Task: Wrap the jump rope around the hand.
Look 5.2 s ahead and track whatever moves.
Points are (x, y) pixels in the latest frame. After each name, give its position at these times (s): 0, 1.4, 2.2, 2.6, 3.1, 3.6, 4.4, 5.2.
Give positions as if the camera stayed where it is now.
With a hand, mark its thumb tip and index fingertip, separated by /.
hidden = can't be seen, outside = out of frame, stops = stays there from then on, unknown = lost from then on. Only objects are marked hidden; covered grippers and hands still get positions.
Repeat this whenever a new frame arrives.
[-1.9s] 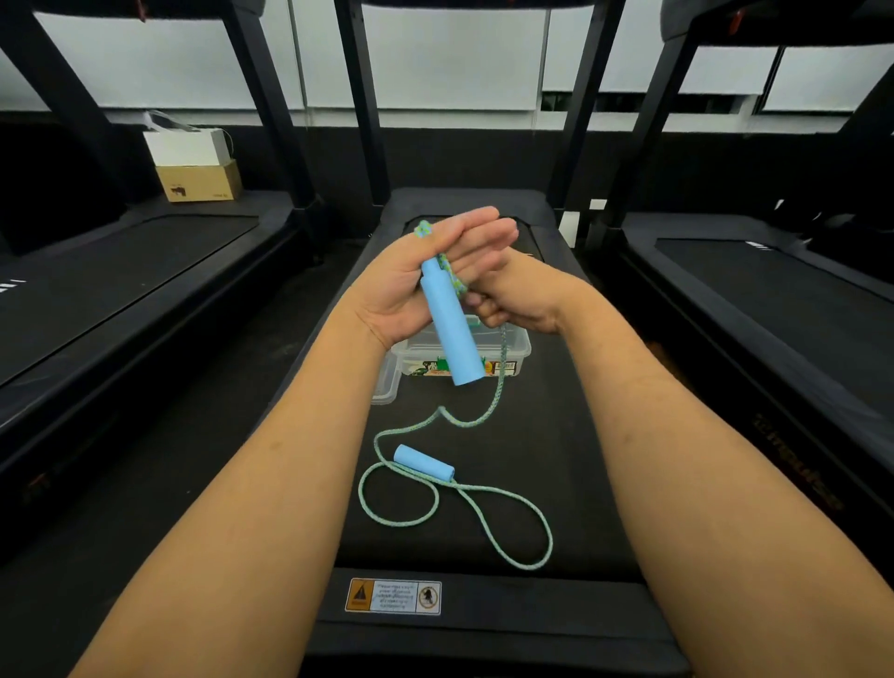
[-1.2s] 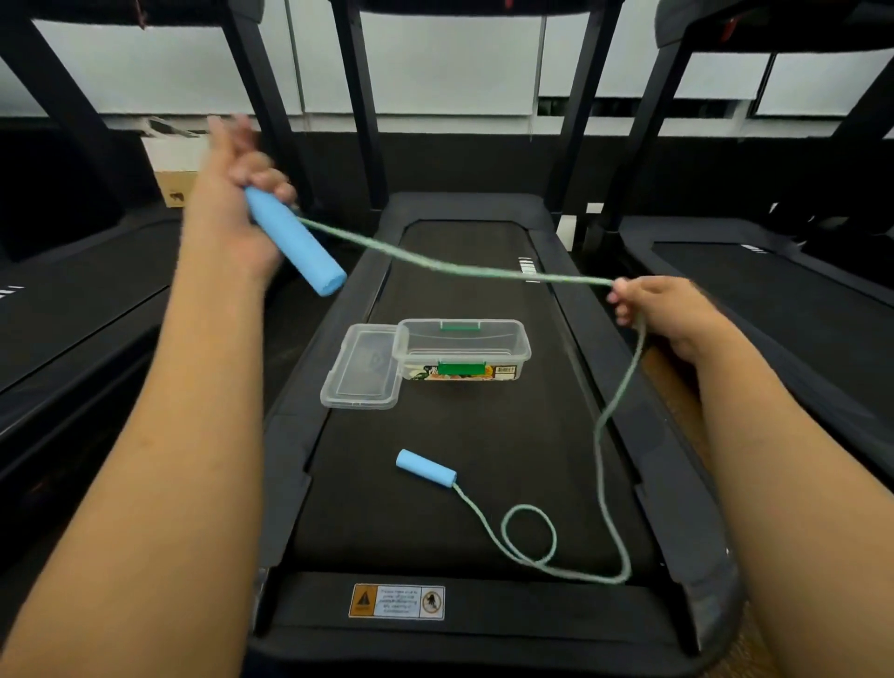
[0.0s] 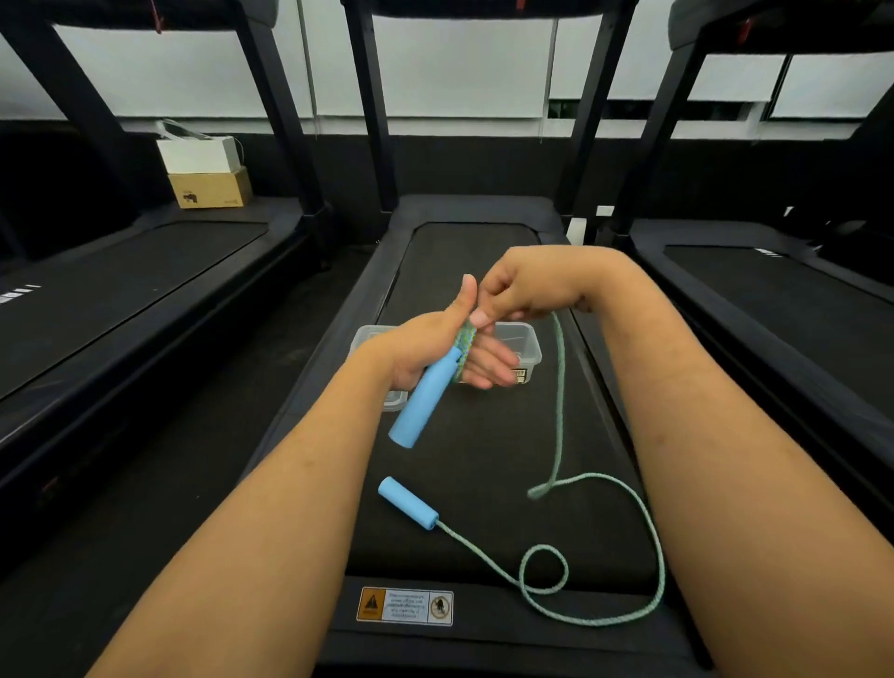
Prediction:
green jump rope with blue handles: (458, 356) (455, 351) (437, 309) (435, 299) (443, 351) (446, 324) (450, 335) (453, 296)
left hand: (477, 278)/(512, 365) (478, 283)/(522, 376) (444, 233)/(471, 254) (431, 243)/(470, 240) (474, 301)/(497, 340) (460, 260)/(500, 291) (449, 255)/(493, 328) (453, 230)/(505, 253)
right hand: (470, 324)/(490, 329) (469, 307)/(488, 323) (447, 264)/(443, 278) (454, 306)/(453, 321) (454, 335)/(480, 347) (469, 284)/(470, 307) (472, 351)/(483, 370) (476, 294)/(476, 302)

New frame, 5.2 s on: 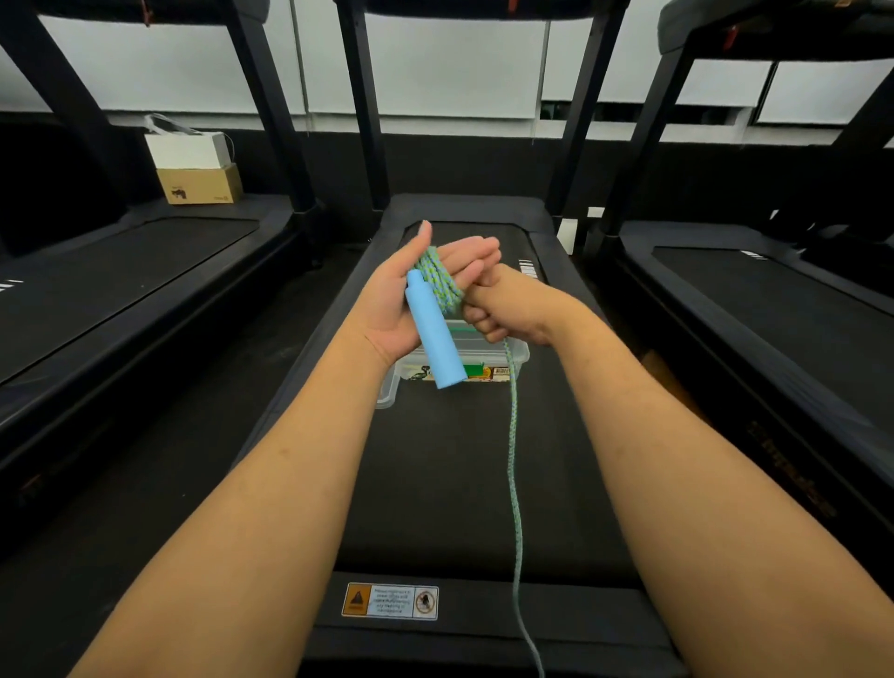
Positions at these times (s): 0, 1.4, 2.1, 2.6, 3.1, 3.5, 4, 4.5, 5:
green jump rope with blue handles: (439, 294) (380, 245) (404, 292) (431, 336) (412, 341) (436, 371) (423, 347) (414, 358) (428, 358)
left hand: (438, 228)/(490, 251) (363, 190)/(375, 162) (404, 239)/(420, 223) (462, 292)/(481, 298) (429, 314)/(447, 309) (443, 299)/(489, 383) (431, 303)/(463, 302) (438, 342)/(450, 345) (437, 282)/(492, 364)
right hand: (462, 292)/(462, 300) (557, 217)/(545, 228) (514, 435)/(509, 413) (451, 281)/(430, 273) (444, 347)/(446, 366) (433, 330)/(462, 342) (456, 338)/(447, 347) (431, 368)/(440, 388) (437, 312)/(461, 329)

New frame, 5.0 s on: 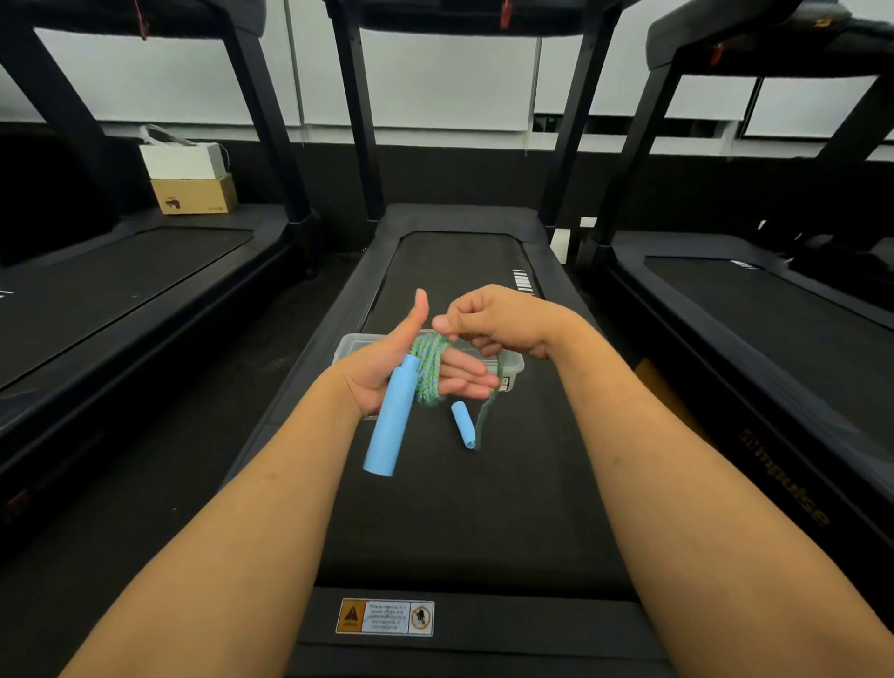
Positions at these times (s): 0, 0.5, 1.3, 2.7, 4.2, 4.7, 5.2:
green jump rope with blue handles: (423, 370) (411, 336) (428, 362) (422, 329) (415, 326) (421, 333) (436, 369)
left hand: (432, 295)/(487, 376) (379, 269)/(454, 305) (421, 282)/(462, 366) (398, 255)/(456, 312) (373, 251)/(430, 303) (396, 267)/(457, 309) (448, 296)/(456, 367)
right hand: (432, 324)/(456, 341) (448, 333)/(442, 348) (434, 346)/(463, 362) (442, 346)/(445, 367) (449, 307)/(454, 332) (435, 360)/(436, 375) (447, 400)/(448, 400)

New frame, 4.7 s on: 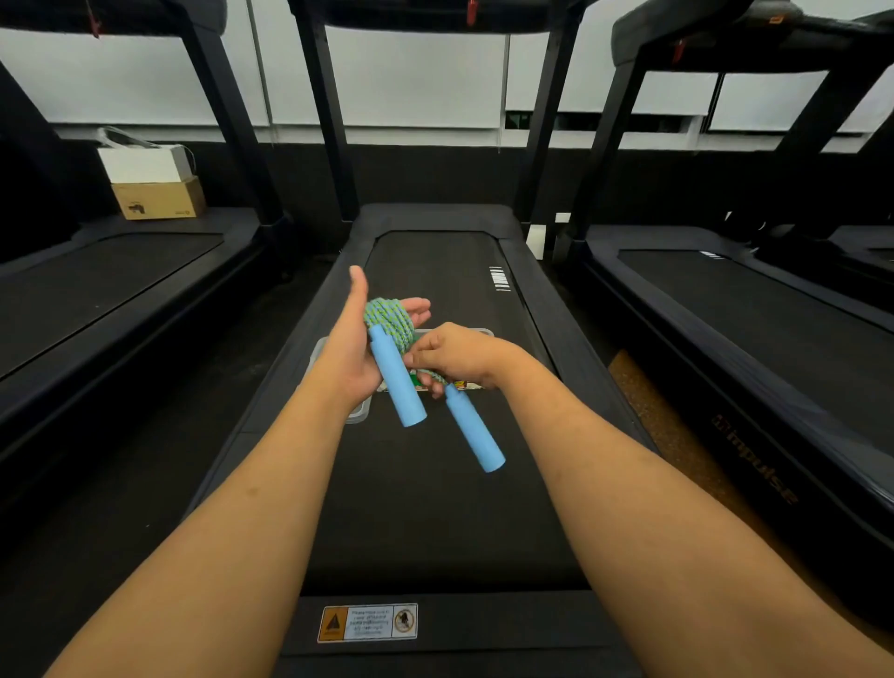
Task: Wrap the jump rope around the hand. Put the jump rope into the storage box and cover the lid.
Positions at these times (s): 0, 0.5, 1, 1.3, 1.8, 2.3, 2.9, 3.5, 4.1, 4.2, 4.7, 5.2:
green jump rope with blue handles: (391, 334) (408, 370) (417, 382) (416, 386) (412, 386) (422, 400) (429, 400) (417, 354) (410, 362) (415, 374) (434, 372) (437, 327)
left hand: (361, 267)/(428, 308) (416, 295)/(428, 367) (409, 305)/(450, 379) (406, 301)/(451, 384) (407, 305)/(438, 391) (452, 351)/(456, 397) (448, 378)/(449, 393) (417, 323)/(426, 328) (409, 341)/(412, 343) (413, 354)/(414, 358) (433, 354)/(429, 361) (438, 314)/(436, 319)
right hand: (407, 360)/(409, 376) (420, 400)/(421, 401) (441, 385)/(433, 383) (437, 374)/(420, 362) (427, 368)/(410, 341) (430, 385)/(417, 390) (430, 379)/(432, 381) (423, 323)/(415, 336) (408, 316)/(411, 335) (412, 337)/(415, 348) (441, 351)/(442, 357) (442, 317)/(439, 320)

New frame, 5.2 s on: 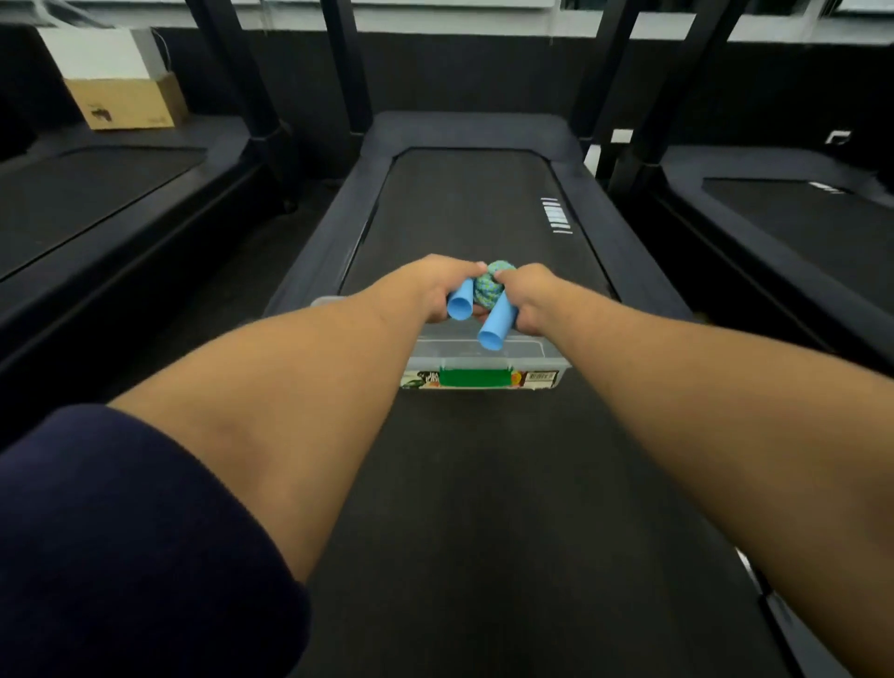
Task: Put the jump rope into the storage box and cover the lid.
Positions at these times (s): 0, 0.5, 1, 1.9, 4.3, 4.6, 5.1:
green jump rope with blue handles: (486, 295) (488, 324) (483, 331) (462, 341) (471, 349) stops
clear plastic box lid: (327, 301) (327, 301) (327, 301) (327, 301) (335, 268) (429, 283) (471, 298)
left hand: (488, 275)/(485, 283) (488, 304)/(490, 313) (471, 341)/(477, 332) (438, 357)/(447, 340) (306, 281)/(310, 281) (393, 272)/(398, 277) (415, 293)/(436, 283)
right hand: (493, 279)/(489, 285) (509, 310)/(495, 316) (496, 325)/(494, 324) (465, 348)/(473, 339) (428, 260)/(457, 249) (515, 269)/(529, 262) (555, 304)/(555, 305)

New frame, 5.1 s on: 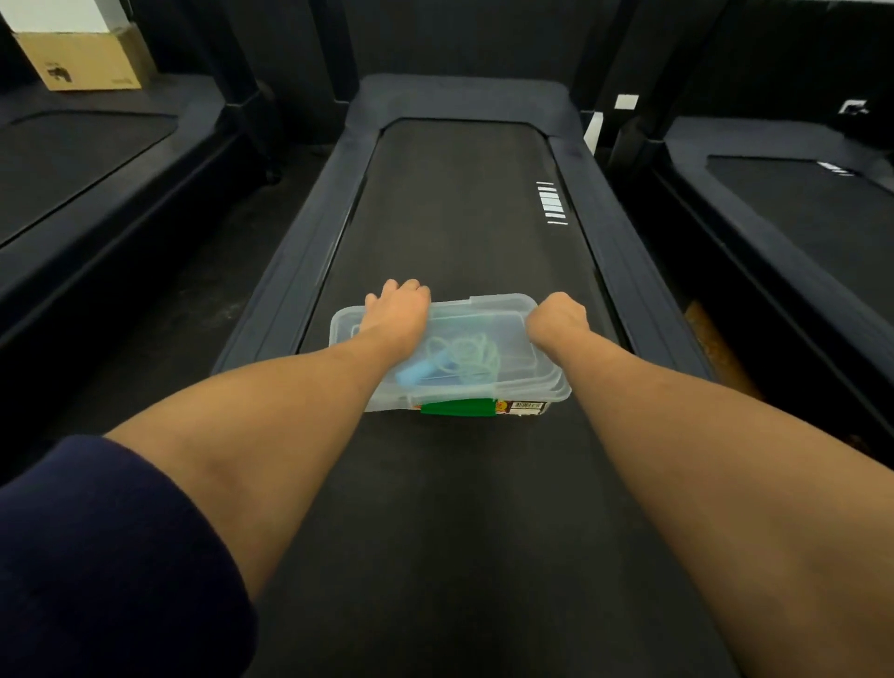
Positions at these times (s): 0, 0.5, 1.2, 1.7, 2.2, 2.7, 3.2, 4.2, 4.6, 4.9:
left hand: (397, 311)/(419, 298) (422, 314)/(444, 299) (432, 311)/(449, 307) (455, 313)/(453, 306) (438, 311)/(416, 282) (434, 310)/(425, 281) (431, 308)/(433, 306) (428, 357)/(432, 332) (443, 408)/(443, 353) (442, 407)/(431, 386)
right hand: (544, 325)/(545, 323) (555, 337)/(560, 327) (550, 349)/(566, 325) (470, 318)/(479, 295) (466, 287)/(484, 308) (444, 314)/(465, 322) (447, 318)/(456, 305) (463, 424)/(439, 352) (459, 411)/(445, 361) (457, 408)/(462, 381)

